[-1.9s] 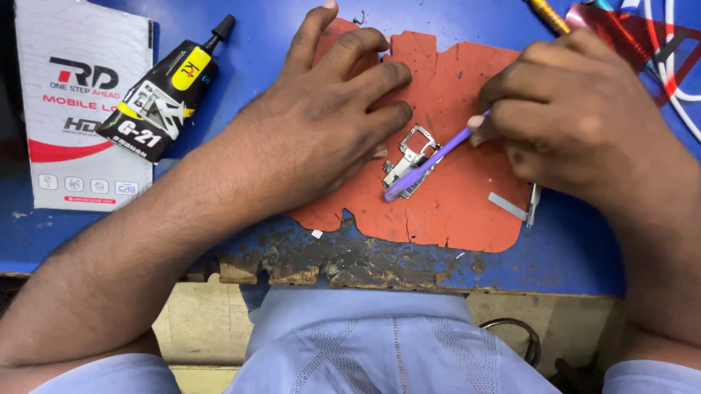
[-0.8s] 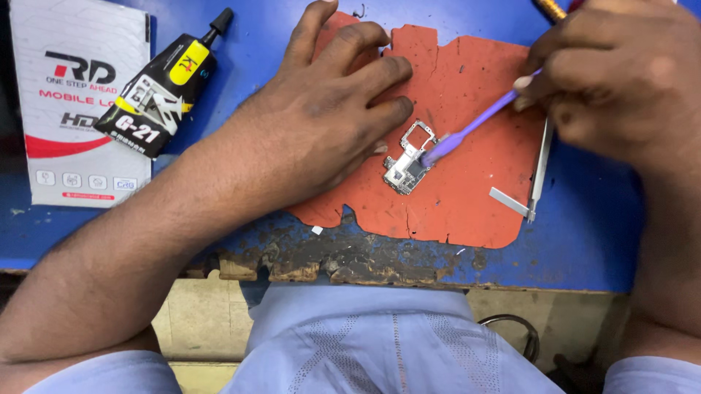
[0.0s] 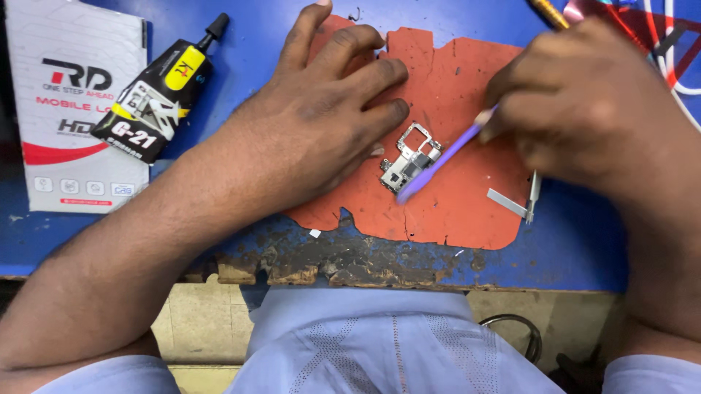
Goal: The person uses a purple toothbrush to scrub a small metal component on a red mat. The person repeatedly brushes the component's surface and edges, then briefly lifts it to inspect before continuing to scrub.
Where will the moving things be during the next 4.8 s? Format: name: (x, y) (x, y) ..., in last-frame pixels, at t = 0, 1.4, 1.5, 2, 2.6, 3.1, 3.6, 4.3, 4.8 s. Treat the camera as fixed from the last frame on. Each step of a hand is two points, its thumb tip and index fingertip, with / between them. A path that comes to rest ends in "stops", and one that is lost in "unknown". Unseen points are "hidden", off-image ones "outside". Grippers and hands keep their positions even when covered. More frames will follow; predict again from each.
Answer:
purple toothbrush: (449, 152) (450, 132) (434, 157) (453, 132) (460, 138) (458, 149) (561, 10) (487, 112) (494, 106)
small metallic circuit board: (409, 160) (409, 160) (409, 160) (409, 160) (409, 160) (412, 163) (436, 156) (437, 139) (439, 139)
left hand: (375, 150)/(386, 116) (372, 150)/(389, 115) (376, 148)/(389, 113) (374, 152)/(387, 118) (377, 152)/(389, 118) (384, 178)/(422, 120) (403, 172)/(416, 161) (393, 166)/(398, 136) (397, 160)/(414, 132)
right hand: (535, 136)/(506, 134) (519, 117)/(499, 110) (509, 130)/(493, 131) (523, 109)/(501, 106) (534, 112)/(514, 112) (528, 126)/(514, 137) (613, 34)/(598, 35) (523, 78)/(524, 76) (540, 80)/(538, 83)

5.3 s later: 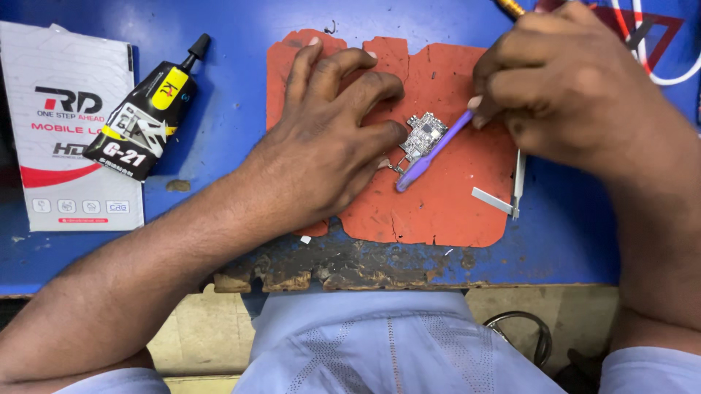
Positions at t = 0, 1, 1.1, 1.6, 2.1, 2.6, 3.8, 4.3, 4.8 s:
purple toothbrush: (445, 141) (459, 115) (479, 89) (455, 108) (450, 113) (474, 91) (487, 101) (441, 144) (489, 86)
left hand: (377, 163)/(393, 140) (377, 160)/(396, 139) (378, 161)/(395, 137) (378, 156)/(391, 131) (380, 159)/(390, 138) (380, 158)/(390, 134) (379, 156)/(391, 132) (378, 156)/(390, 134) (396, 169)/(382, 122)
right hand: (518, 105)/(508, 113) (527, 87)/(512, 92) (531, 64)/(518, 74) (528, 84)/(508, 90) (525, 81)/(521, 88) (527, 57)/(512, 70) (536, 76)/(520, 87) (521, 111)/(512, 119) (544, 96)/(536, 87)

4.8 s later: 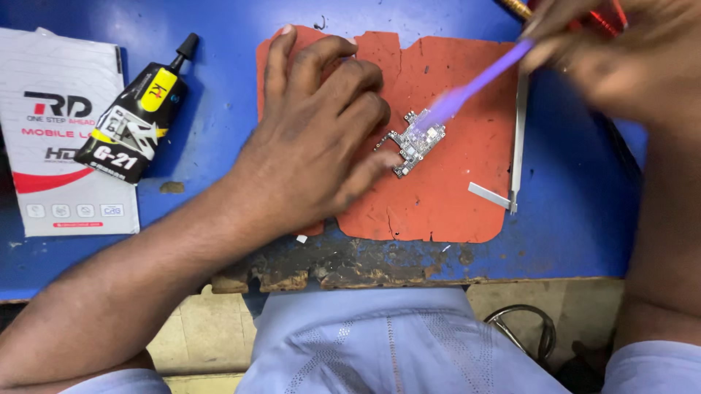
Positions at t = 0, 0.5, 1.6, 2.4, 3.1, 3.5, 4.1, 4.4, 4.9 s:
purple toothbrush: (483, 79) (466, 114) (428, 136) (413, 149) (432, 131) (451, 112) (463, 116) (469, 112) (434, 165)
small metallic circuit board: (414, 141) (399, 167) stops
left hand: (389, 166)/(374, 118) (356, 174)/(390, 143) (356, 170)/(390, 138) (358, 173)/(390, 137) (357, 166)/(389, 138) stops
right hand: (539, 88)/(530, 78) (501, 86)/(513, 71) (489, 105)/(465, 100) (483, 94)/(465, 95) (480, 91)/(469, 97) (477, 80)/(472, 80) (495, 114)/(473, 107) (509, 84)/(479, 79) (502, 136)/(473, 128)

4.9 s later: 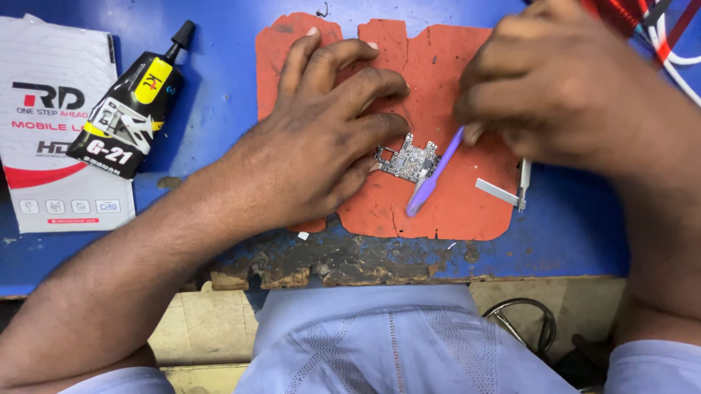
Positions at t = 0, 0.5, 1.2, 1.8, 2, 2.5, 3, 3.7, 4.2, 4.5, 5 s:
purple toothbrush: (444, 161) (452, 127) (423, 142) (422, 144) (440, 120) (447, 114) (421, 144) (435, 134) (437, 128) (442, 128) (459, 117)
right hand: (516, 132)/(486, 123) (505, 92)/(490, 82) (504, 85)/(484, 84) (493, 90)/(474, 85) (499, 92)/(476, 83) (491, 81)/(477, 81) (501, 91)/(483, 89) (504, 99)/(485, 95) (505, 91)/(487, 92) (514, 86)/(491, 88) (490, 91)/(483, 85)

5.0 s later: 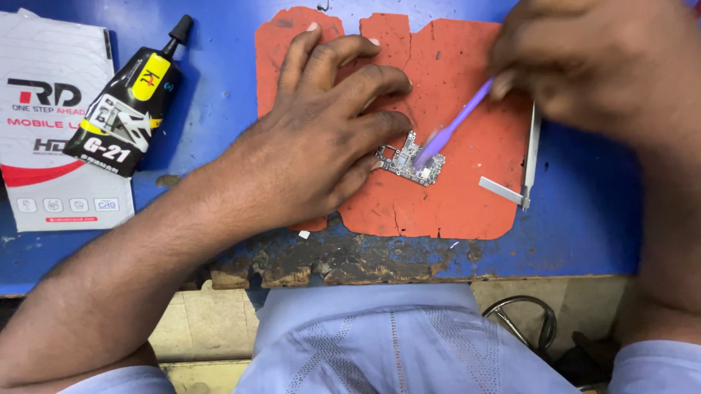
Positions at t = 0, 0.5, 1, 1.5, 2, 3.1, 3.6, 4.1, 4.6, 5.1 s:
purple toothbrush: (463, 114) (434, 148) (474, 111) (447, 154) (457, 140) (459, 105) (430, 136) (457, 102) (445, 122) (428, 137)
right hand: (495, 86)/(488, 81) (503, 94)/(484, 93) (515, 81)/(494, 75) (518, 130)/(491, 112) (517, 109)/(488, 97) (498, 74)/(478, 71) (515, 81)/(498, 83) (494, 69)/(488, 68) (510, 90)/(487, 84) (503, 88)/(476, 87)

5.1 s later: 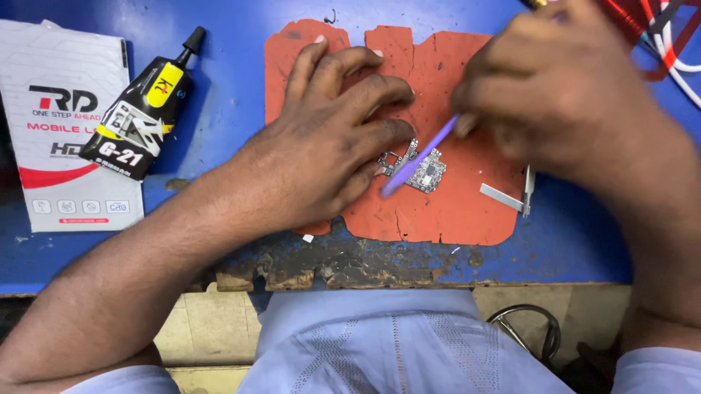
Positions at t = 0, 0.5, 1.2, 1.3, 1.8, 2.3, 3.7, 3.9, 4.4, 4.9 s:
purple toothbrush: (429, 147) (463, 115) (482, 97) (473, 107) (476, 112) (447, 127) (434, 150) (464, 114) (449, 141) (444, 147)
small metallic circuit board: (414, 167) (414, 169) (417, 143) (419, 141) (410, 170) stops
left hand: (374, 173)/(404, 139) (369, 168)/(406, 139) (379, 195)/(385, 137) (378, 194)/(380, 137) (377, 208)/(412, 135) (373, 208)/(408, 132) (377, 209)/(412, 133) (373, 208)/(406, 138) (373, 207)/(406, 136) (373, 207)/(410, 133)
right hand: (502, 100)/(476, 99) (491, 93)/(490, 80) (523, 64)/(534, 59) (527, 72)/(527, 74) (506, 86)/(514, 77) (501, 97)/(477, 96) (511, 101)/(485, 97) (497, 83)/(485, 84) (511, 111)/(489, 108) (519, 121)/(490, 109)

